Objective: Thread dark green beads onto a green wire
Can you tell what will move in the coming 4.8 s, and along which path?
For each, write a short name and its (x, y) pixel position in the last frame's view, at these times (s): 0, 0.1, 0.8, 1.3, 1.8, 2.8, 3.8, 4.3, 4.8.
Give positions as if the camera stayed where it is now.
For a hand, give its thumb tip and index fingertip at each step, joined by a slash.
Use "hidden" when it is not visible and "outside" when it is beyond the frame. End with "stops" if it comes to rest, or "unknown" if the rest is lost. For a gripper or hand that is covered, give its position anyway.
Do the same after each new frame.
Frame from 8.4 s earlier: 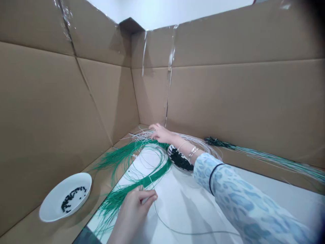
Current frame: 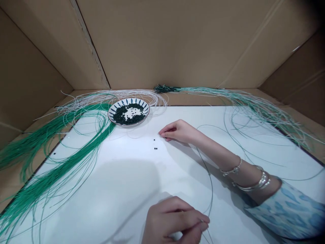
dark green bead: hidden hidden (163, 137) (155, 141) stops
right hand: (161, 135)/(158, 136) (161, 135)/(158, 136) (162, 137)/(159, 135) (163, 131)/(161, 132) (163, 139)/(162, 149) (171, 129)/(173, 130) (177, 120)/(175, 121) (174, 123)/(172, 124) (171, 128)/(171, 128)

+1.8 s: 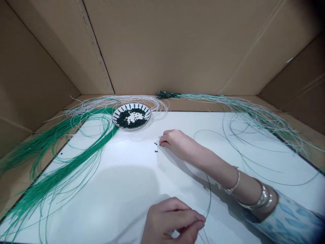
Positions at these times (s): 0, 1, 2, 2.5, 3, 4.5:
single green wire: (209, 180) (209, 176) hidden hidden hidden (213, 199)
right hand: (164, 142)/(162, 152) (172, 134)/(173, 134) (178, 124)/(176, 125) (174, 128)/(173, 128) (172, 132)/(171, 132) (127, 127)/(126, 124)

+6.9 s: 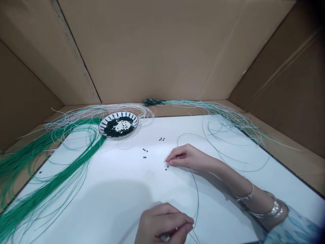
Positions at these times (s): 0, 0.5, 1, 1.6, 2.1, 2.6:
single green wire: hidden hidden hidden (194, 177) (194, 176) (199, 188)

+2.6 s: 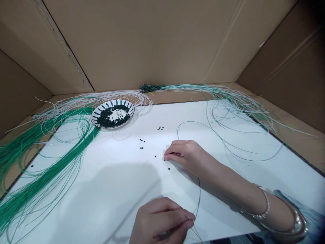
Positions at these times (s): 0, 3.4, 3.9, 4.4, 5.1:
single green wire: (199, 180) hidden hidden (189, 171) (173, 144)
single white wire: hidden (138, 98) (134, 97) (130, 98) (282, 230)
right hand: (164, 157)/(164, 162) (139, 113)/(140, 109) (122, 115)/(123, 112) (128, 118)/(128, 113) (172, 202)/(172, 214)

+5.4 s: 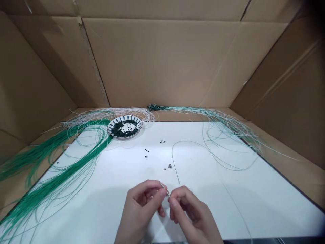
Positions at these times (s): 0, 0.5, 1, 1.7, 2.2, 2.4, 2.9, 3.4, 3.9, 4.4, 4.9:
single green wire: (172, 152) (174, 151) (175, 151) (183, 146) (192, 148) (191, 149) (191, 148) (189, 147) (187, 154) (180, 155) (177, 155)
single white wire: (237, 207) (246, 214) (250, 218) (288, 233) (306, 243) (305, 242) (302, 238) (302, 239) outside (261, 226) (248, 220)
dark green bead: hidden hidden hidden hidden hidden hidden (173, 166) (177, 180) (184, 203) (176, 204) (171, 205)
left hand: (170, 187)/(167, 193) (177, 197)/(174, 204) (179, 205)/(178, 215) (163, 173)/(166, 175) (169, 168)/(174, 170) (170, 167)/(174, 173) (173, 166)/(176, 171) (172, 172)/(177, 175) (189, 203)/(182, 205) (183, 204)/(177, 207) (175, 205)/(171, 206)
right hand: (169, 195)/(170, 210) (172, 200)/(175, 210) (177, 205)/(178, 215) (202, 192)/(200, 204) (207, 198)/(204, 210) (207, 198)/(203, 209) (206, 198)/(204, 210) (205, 197)/(201, 205) (198, 210)/(200, 223) (179, 213)/(189, 225) (172, 211)/(183, 221)

